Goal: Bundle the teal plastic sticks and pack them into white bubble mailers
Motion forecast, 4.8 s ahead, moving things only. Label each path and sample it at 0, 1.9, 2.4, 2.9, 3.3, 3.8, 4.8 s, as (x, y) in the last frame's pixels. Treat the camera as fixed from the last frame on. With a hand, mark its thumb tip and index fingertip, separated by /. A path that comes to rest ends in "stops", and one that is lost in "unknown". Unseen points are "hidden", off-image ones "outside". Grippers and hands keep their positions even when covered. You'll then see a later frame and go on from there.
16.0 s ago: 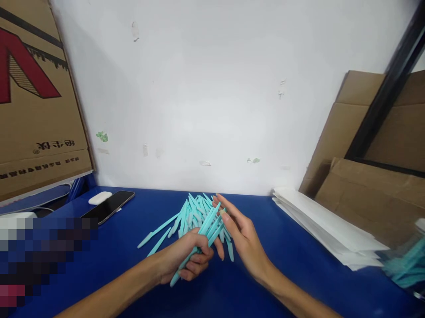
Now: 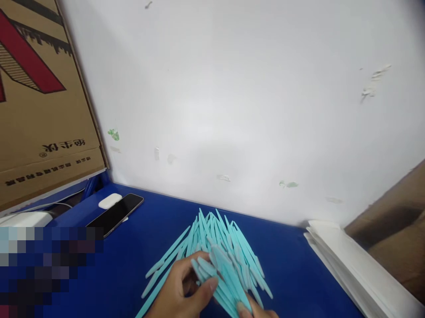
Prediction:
bundle of teal plastic sticks: (227, 284) hidden hidden hidden (267, 261) (289, 253) (248, 272)
small bunch of teal plastic sticks: (163, 269) (157, 280) (158, 246) (182, 231) (259, 260) (233, 247) (226, 283)
left hand: (223, 276)/(223, 280) (161, 273)/(161, 268) (146, 262)/(153, 250) (189, 203)/(194, 218) (272, 276)/(267, 276) (230, 253)/(228, 265) (217, 245)/(219, 255)

